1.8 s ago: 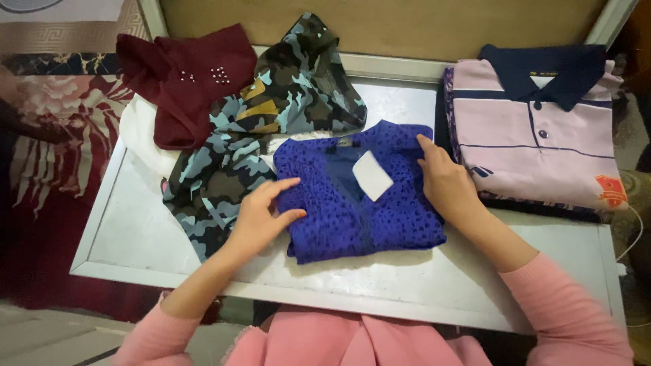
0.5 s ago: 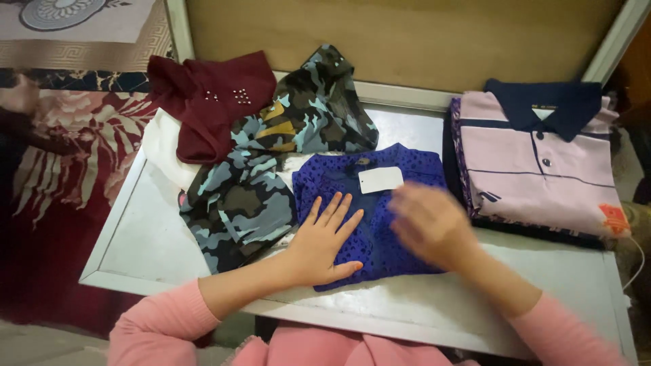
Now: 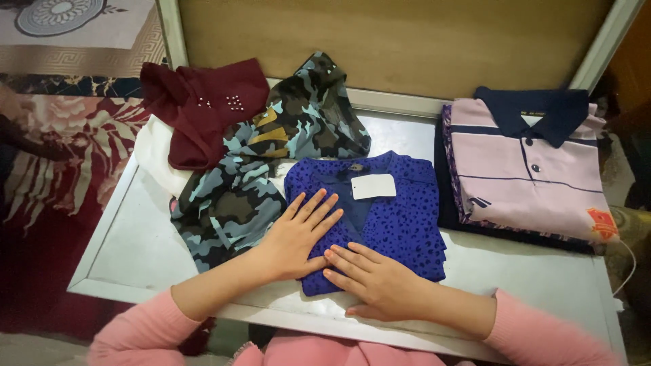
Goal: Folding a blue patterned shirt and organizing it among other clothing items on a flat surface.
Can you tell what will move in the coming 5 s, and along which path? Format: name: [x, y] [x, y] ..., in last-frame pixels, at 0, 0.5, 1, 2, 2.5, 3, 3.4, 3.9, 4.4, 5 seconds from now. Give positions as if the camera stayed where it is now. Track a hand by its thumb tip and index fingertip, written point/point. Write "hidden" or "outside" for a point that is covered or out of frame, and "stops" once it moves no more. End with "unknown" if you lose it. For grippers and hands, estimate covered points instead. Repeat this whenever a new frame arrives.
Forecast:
left hand: [330, 254]/[342, 211] [301, 205]/[289, 151] [347, 265]/[368, 233] [337, 219]/[338, 163] [399, 250]/[425, 221] [398, 229]/[413, 199] [345, 286]/[352, 235] [336, 288]/[342, 239] [337, 286]/[342, 237] [291, 252]/[276, 260]
right hand: [347, 313]/[326, 273] [345, 314]/[323, 278] [345, 313]/[324, 278] [346, 313]/[324, 278] [350, 315]/[327, 284] [354, 310]/[332, 287] [409, 262]/[403, 226] [407, 264]/[394, 229] [407, 262]/[394, 227] [435, 235]/[450, 239]

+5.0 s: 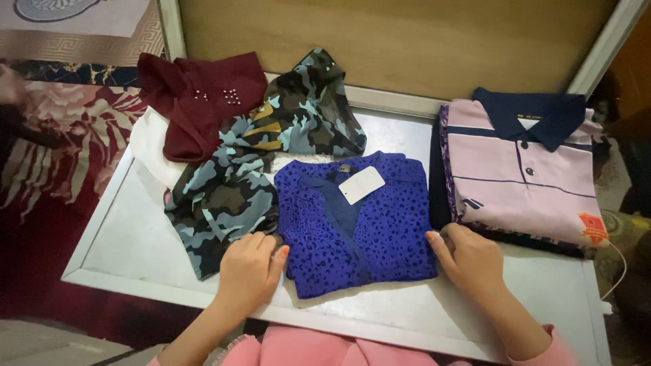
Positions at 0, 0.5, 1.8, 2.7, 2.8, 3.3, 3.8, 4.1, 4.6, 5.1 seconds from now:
blue patterned shirt: [356, 223] [354, 224] [591, 128] [537, 171] stops
left hand: [287, 249]/[271, 257] [316, 253]/[291, 249] [504, 166]/[528, 112] [500, 177]/[495, 129] [514, 199]/[534, 156] [493, 217]/[516, 189] [483, 222]/[505, 189] [410, 187]/[433, 153] [364, 160]/[356, 125] [355, 163]/[356, 132]
right hand: [431, 237]/[446, 242] [407, 245]/[431, 249] outside [600, 200]/outside [616, 197]/outside [576, 198]/[580, 173] [608, 201]/[629, 173] [608, 173]/outside [348, 234]/[337, 197] [349, 218]/[344, 193]

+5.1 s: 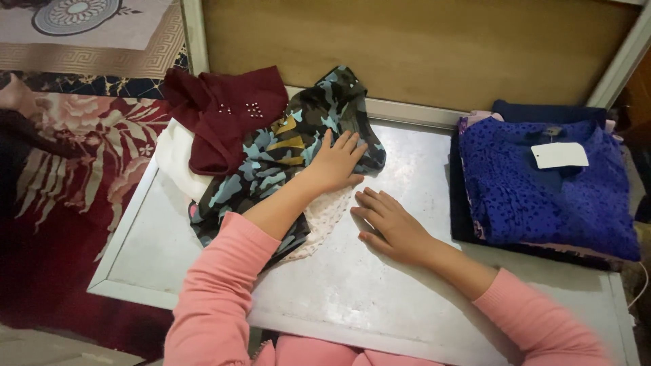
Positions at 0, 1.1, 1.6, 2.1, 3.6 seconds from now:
camouflage shirt: [283, 167] [283, 169] [283, 167] [284, 168] [270, 132]
left hand: [363, 178]/[364, 147] [359, 156]/[358, 146] [347, 158]/[355, 148] [355, 152]/[354, 137] [173, 172]/[243, 67]

